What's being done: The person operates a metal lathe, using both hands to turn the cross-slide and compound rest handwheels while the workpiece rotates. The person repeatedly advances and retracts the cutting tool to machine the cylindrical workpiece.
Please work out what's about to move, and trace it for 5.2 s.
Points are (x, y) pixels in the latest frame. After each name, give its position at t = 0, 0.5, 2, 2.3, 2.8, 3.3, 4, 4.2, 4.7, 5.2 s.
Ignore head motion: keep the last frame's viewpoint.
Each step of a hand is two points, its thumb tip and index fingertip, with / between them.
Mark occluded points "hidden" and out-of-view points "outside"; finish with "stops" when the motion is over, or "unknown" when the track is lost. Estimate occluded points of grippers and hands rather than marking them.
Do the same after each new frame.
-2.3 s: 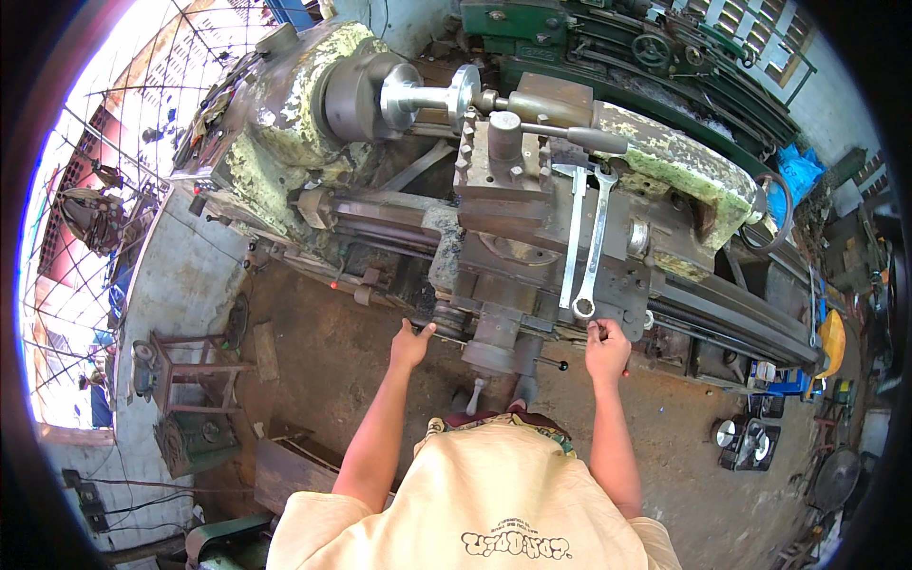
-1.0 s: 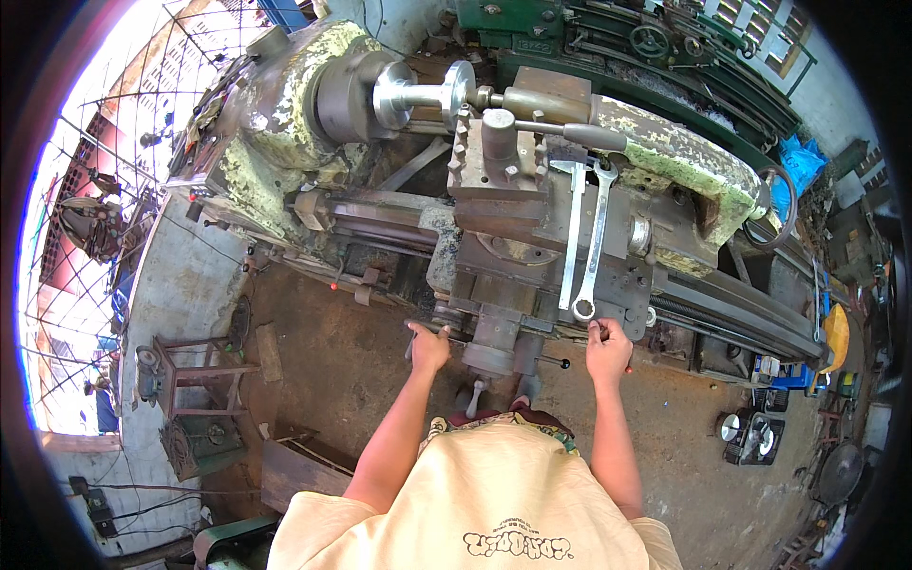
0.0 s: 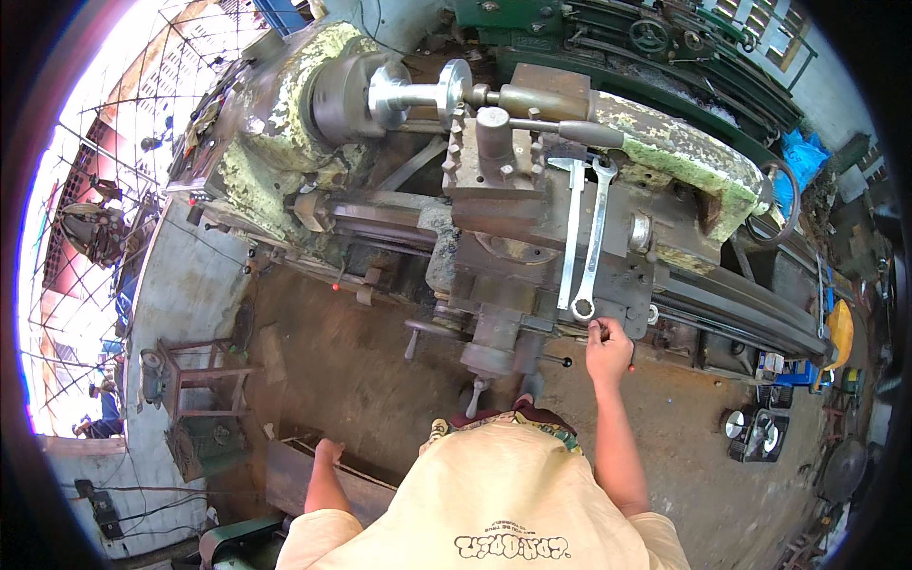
red-tipped feed lever: (604, 336) (595, 357) stops
left hand: (345, 459)/(342, 447) (417, 341)/(400, 334) (444, 321)/(406, 330) (441, 320)/(404, 329) (436, 317)/(417, 328) (436, 317)/(415, 327) (434, 317)/(420, 326) stops
right hand: (595, 323)/(599, 324) (554, 378)/(554, 377) (582, 358)/(571, 361) (582, 370)/(578, 373) (613, 340)/(613, 340) (609, 338)/(609, 339) stops

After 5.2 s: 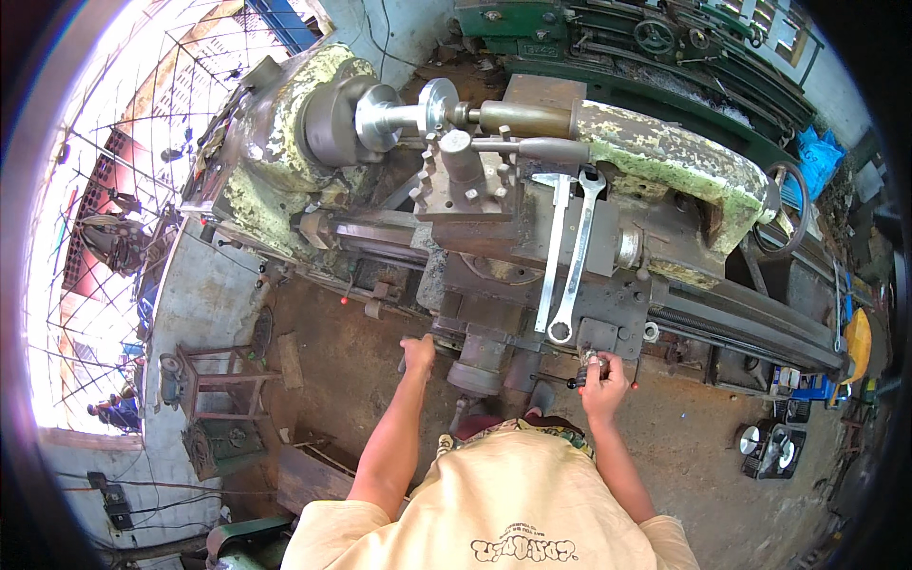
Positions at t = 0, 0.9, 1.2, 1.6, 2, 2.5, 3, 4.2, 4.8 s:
left hand: (429, 334)/(415, 343) (432, 334)/(419, 341) (437, 333)/(423, 341) (442, 335)/(435, 343) (425, 334)/(425, 343) (466, 355)/(454, 348) (422, 335)/(426, 337) (423, 342)/(415, 343) (417, 333)/(417, 343)
right hand: (595, 360)/(598, 357) (599, 361)/(603, 360) (541, 380)/(552, 372) (479, 378)/(523, 364) (468, 377)/(516, 363) (471, 386)/(513, 367) (477, 389)/(509, 370) (586, 386)/(578, 390) (574, 380)/(566, 386)

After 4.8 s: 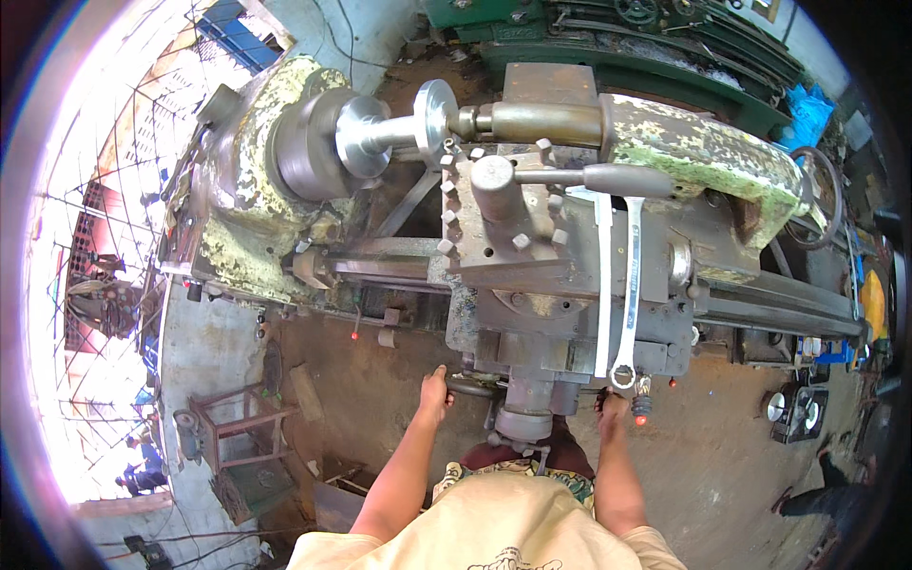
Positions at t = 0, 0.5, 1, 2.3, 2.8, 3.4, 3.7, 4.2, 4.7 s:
red-tipped feed lever: (640, 409) (640, 409) (651, 382) stops
left hand: (443, 366)/(443, 374) (464, 370)/(429, 373) (466, 367)/(449, 370) unknown
right hand: (609, 384)/(602, 392) (684, 385)/(682, 385) (648, 363)/(653, 361) (642, 357)/(653, 356) stops

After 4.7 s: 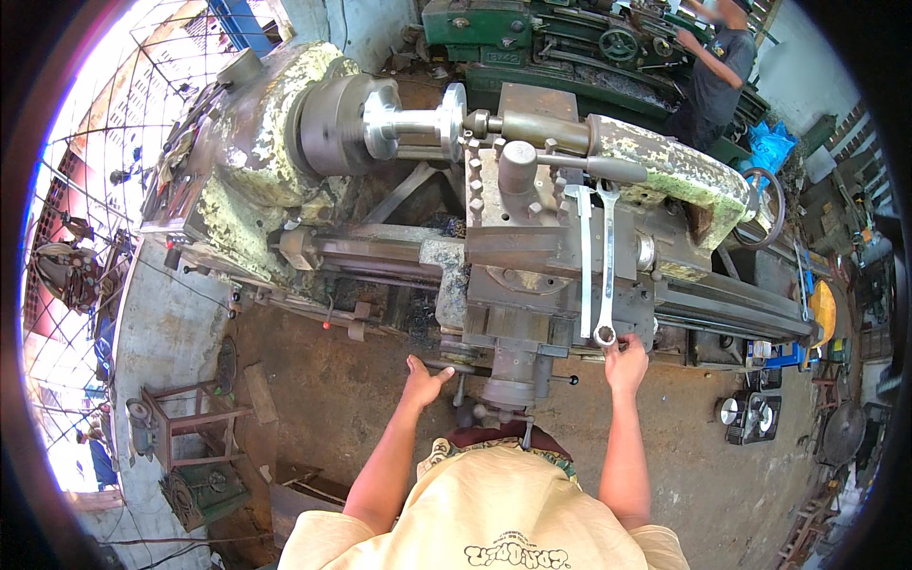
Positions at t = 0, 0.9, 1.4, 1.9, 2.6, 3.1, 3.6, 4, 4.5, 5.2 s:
red-tipped feed lever: (623, 349) (604, 369) (592, 378) (592, 377) (600, 361) stops
right hand: (614, 338)/(620, 339) (594, 363)/(600, 360) (582, 372)/(586, 367) (580, 373)/(585, 367) (589, 358)/(593, 355) stops

